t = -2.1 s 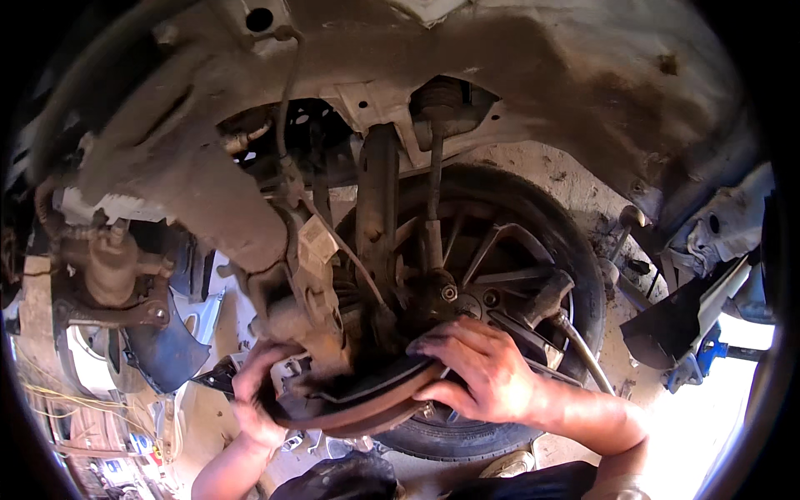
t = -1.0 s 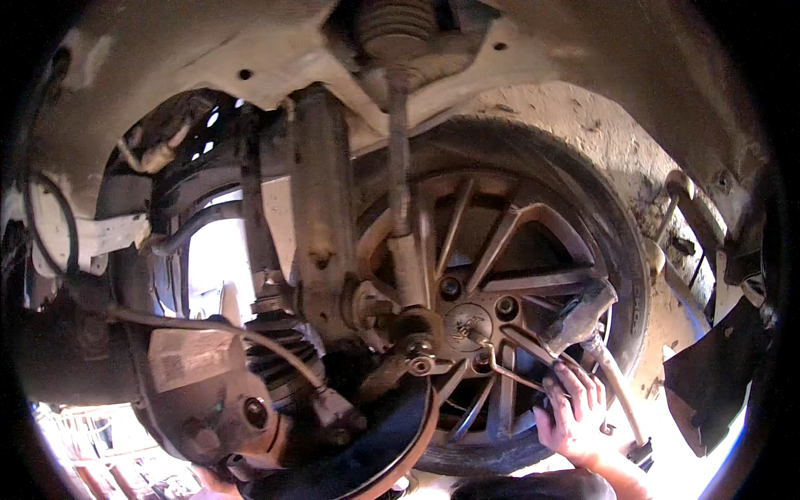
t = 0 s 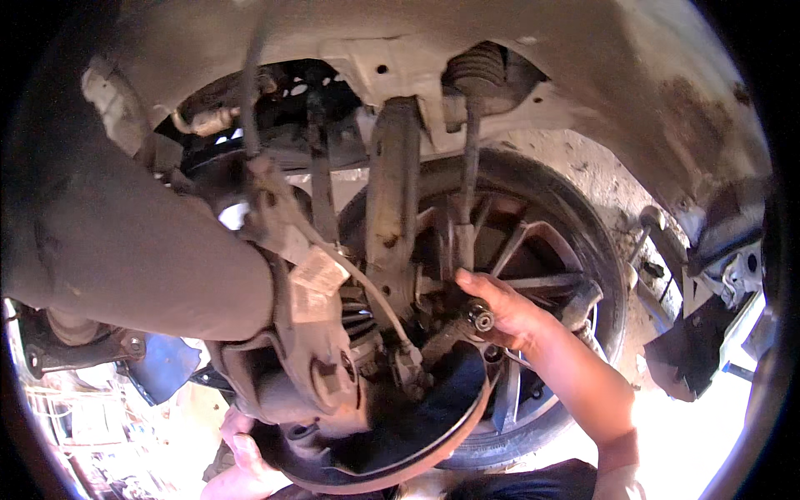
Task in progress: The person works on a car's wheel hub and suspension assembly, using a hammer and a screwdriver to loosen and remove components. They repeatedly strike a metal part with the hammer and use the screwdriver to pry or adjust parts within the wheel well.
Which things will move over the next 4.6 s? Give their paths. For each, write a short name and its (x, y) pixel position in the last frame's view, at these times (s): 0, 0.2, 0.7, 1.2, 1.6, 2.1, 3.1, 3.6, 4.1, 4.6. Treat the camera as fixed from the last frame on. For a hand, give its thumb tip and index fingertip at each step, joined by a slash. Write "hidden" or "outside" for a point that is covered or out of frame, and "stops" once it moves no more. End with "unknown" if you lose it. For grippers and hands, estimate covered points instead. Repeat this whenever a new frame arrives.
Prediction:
rusty brake rotor and hub assembly: (388, 444) (379, 440) (376, 418) (384, 423) (387, 464) (387, 464) (402, 444) (402, 447) stops
metal-handled sledge hammer: (582, 319) (582, 319) (582, 319) (583, 327) (586, 334) (595, 335) stops
small metal nut: (481, 320) (481, 320) (481, 320) (481, 320) (481, 320) (479, 320) (485, 337) stops
left hand: (218, 441)/(261, 405) (212, 435)/(258, 403) (203, 411)/(250, 378) (225, 409)/(270, 363) (263, 409)/(270, 367) (322, 451)/(276, 385) (300, 475)/(246, 373) (298, 478)/(250, 374) (303, 477)/(248, 371) (305, 476)/(247, 373)
right hand: (454, 269)/(425, 286) (449, 259)/(421, 282) (457, 271)/(453, 302) (593, 361)/(611, 345) (584, 347)/(598, 328) (478, 311)/(497, 283) (492, 315)/(485, 288) (478, 317)/(491, 280) (475, 315)/(495, 294) (477, 315)/(485, 287)

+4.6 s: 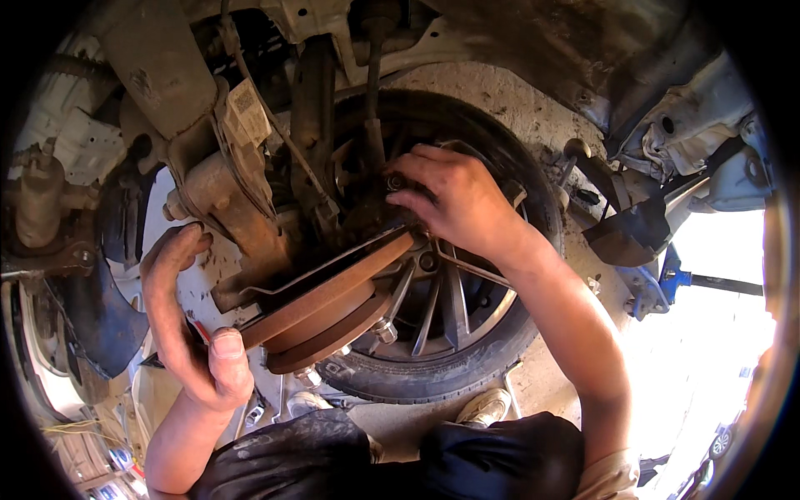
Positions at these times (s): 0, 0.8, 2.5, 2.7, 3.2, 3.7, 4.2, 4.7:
rusty brake rotor and hub assembly: (325, 304) (328, 305) (327, 304) (326, 308) (316, 318) (321, 304) (330, 291) (332, 291)
metal-handled sledge hammer: (514, 200) (514, 200) (514, 200) (514, 200) (526, 238) (519, 237) (481, 210) (549, 198)
left hand: (228, 338)/(181, 233) (218, 336)/(185, 232) (225, 325)/(188, 231) (223, 322)/(188, 229) (254, 322)/(213, 238) (288, 326)/(239, 260) (299, 306)/(238, 257) (307, 311)/(246, 253)
right hand: (397, 201)/(399, 171) (387, 193)/(416, 176) (410, 200)/(395, 173) (421, 196)/(413, 159) (552, 284)/(566, 275) (555, 294)/(562, 302) (512, 301)/(503, 328) (531, 275)/(533, 295)

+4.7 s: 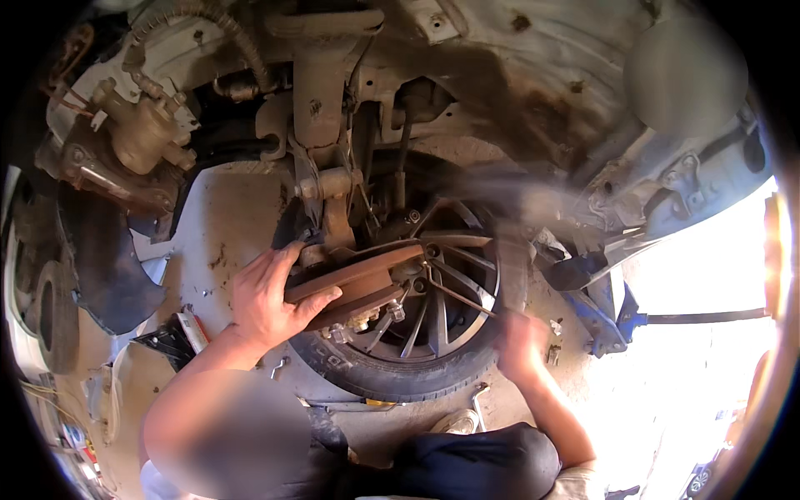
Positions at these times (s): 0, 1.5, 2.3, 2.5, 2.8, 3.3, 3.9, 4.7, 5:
metal-handled sledge hammer: (510, 237) (463, 215) (474, 214) stops
left hand: (337, 295)/(299, 246) (316, 297)/(280, 253) (320, 294)/(284, 252) (319, 297)/(281, 252) (320, 297)/(282, 252) (315, 298)/(281, 253) stops
right hand: (496, 292)/(497, 310) (416, 239)/(433, 227) (390, 230)/(397, 207) (399, 228)/(405, 209) (399, 228)/(411, 215) (399, 230)/(407, 211) (402, 230)/(410, 209) (400, 229)/(404, 213) (403, 232)/(411, 214)

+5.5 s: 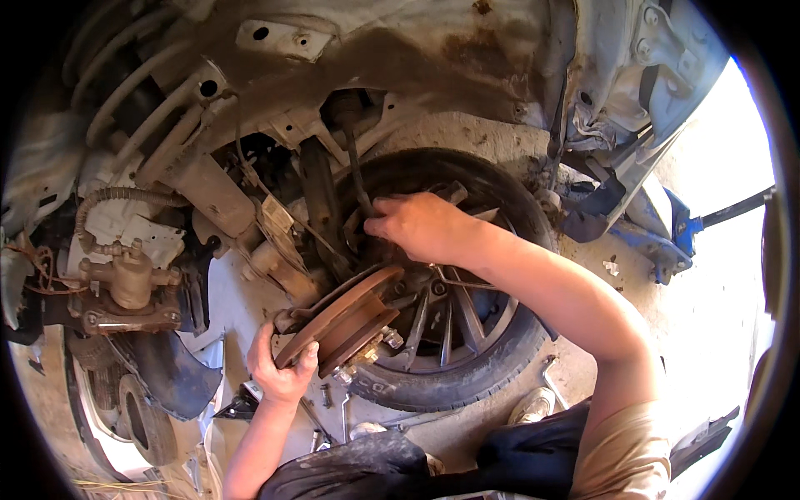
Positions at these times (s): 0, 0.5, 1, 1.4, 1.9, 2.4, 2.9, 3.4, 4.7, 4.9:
metal-handled sledge hammer: (455, 196) (455, 196) (455, 196) (455, 196) (466, 227) (415, 247) (426, 221) (434, 214) (495, 220) (495, 220)
small metal nut: (374, 219) (450, 282) (421, 383) (424, 377) stops
left hand: (317, 345)/(273, 316) (313, 345)/(271, 318) (312, 340)/(271, 311) (320, 346)/(272, 316) (318, 346)/(272, 316) (317, 354)/(267, 322) (314, 351)/(269, 320) (315, 349)/(271, 318) (385, 284)/(360, 275) (388, 276)/(361, 270)
right hand: (392, 244)/(374, 226) (455, 300)/(459, 280) (443, 392)/(423, 380) (438, 315)/(447, 301) (465, 237)/(476, 226) (429, 253)/(443, 264) (435, 227)/(454, 253) (445, 219)/(460, 237) (404, 270)/(409, 250) (384, 294)/(392, 255)

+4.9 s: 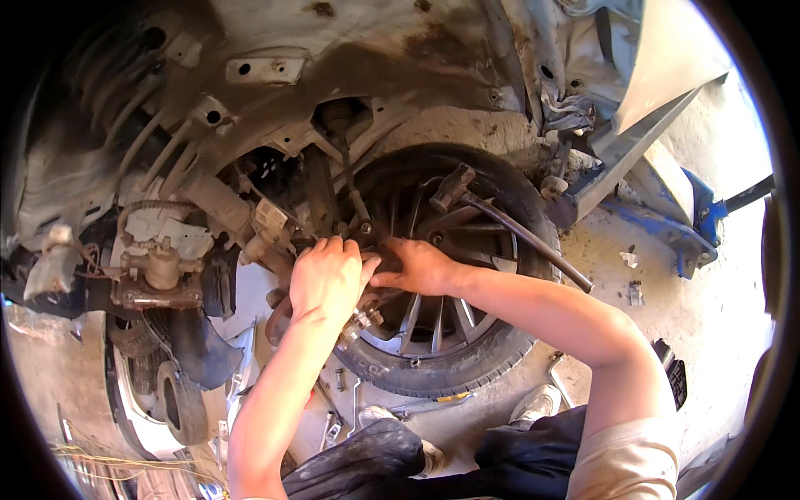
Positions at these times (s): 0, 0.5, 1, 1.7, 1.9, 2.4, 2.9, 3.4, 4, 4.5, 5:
rusty brake rotor and hub assembly: (340, 297) (341, 299) (338, 294) (320, 297) (325, 299) (326, 299) (328, 296) (335, 289) (337, 285) (342, 294) (336, 287)
yellow-handled screwdriver: (438, 400) (438, 400) (438, 400) (452, 404) (451, 403) (452, 404) (520, 370) (476, 277) (449, 279) (437, 275) (419, 253)
left hand: (371, 264)/(347, 259) (368, 266)/(346, 259) (358, 284)/(344, 251) (319, 299)/(301, 271) (321, 290)/(306, 267) (313, 289)/(301, 268) (315, 312)/(300, 283) (313, 319)/(300, 290) (317, 319)/(303, 288) (323, 331)/(305, 298) (317, 316)/(303, 289)
right hand: (372, 281)/(385, 246) (368, 284)/(384, 246) (448, 423)/(443, 416) (458, 420)/(459, 415) (472, 424)/(476, 422) (460, 403)/(452, 386) (568, 385)/(566, 375) (495, 300)/(505, 276) (464, 304)/(472, 273) (454, 299)/(448, 267) (431, 264)/(427, 234)

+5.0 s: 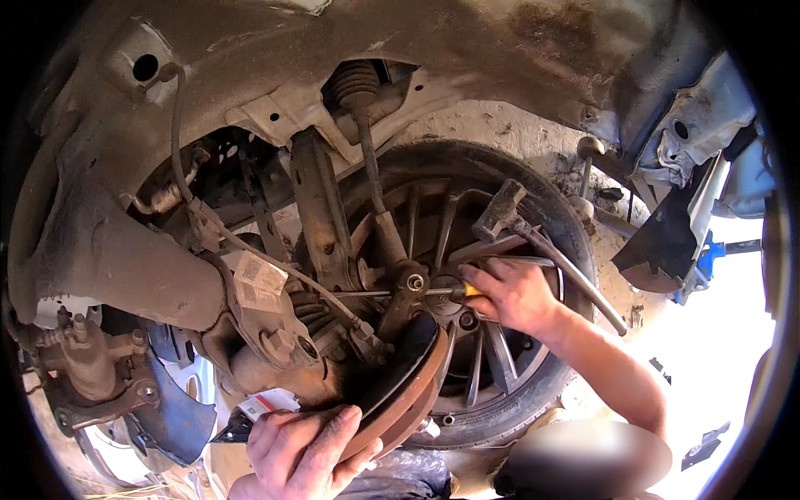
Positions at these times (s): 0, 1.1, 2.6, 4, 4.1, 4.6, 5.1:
rusty brake rotor and hub assembly: (400, 394) (388, 397) (396, 403) (362, 378) (360, 379) (324, 380) (340, 381)
yellow-handled screwdriver: (452, 291) (506, 332) (511, 337) (526, 381) (525, 381) (532, 376) (456, 367)
left hand: (372, 435)/(350, 410) (361, 436)/(308, 401) (372, 428)/(351, 406) (323, 424)/(255, 395) (320, 426)/(252, 397) (258, 426)/(204, 398) (324, 427)/(262, 399)
right hand: (467, 306)/(466, 268) (514, 358)/(525, 333) (550, 373)/(561, 353) (541, 398)/(544, 372) (542, 397)/(543, 371) (550, 396)/(551, 371) (492, 397)/(489, 355)

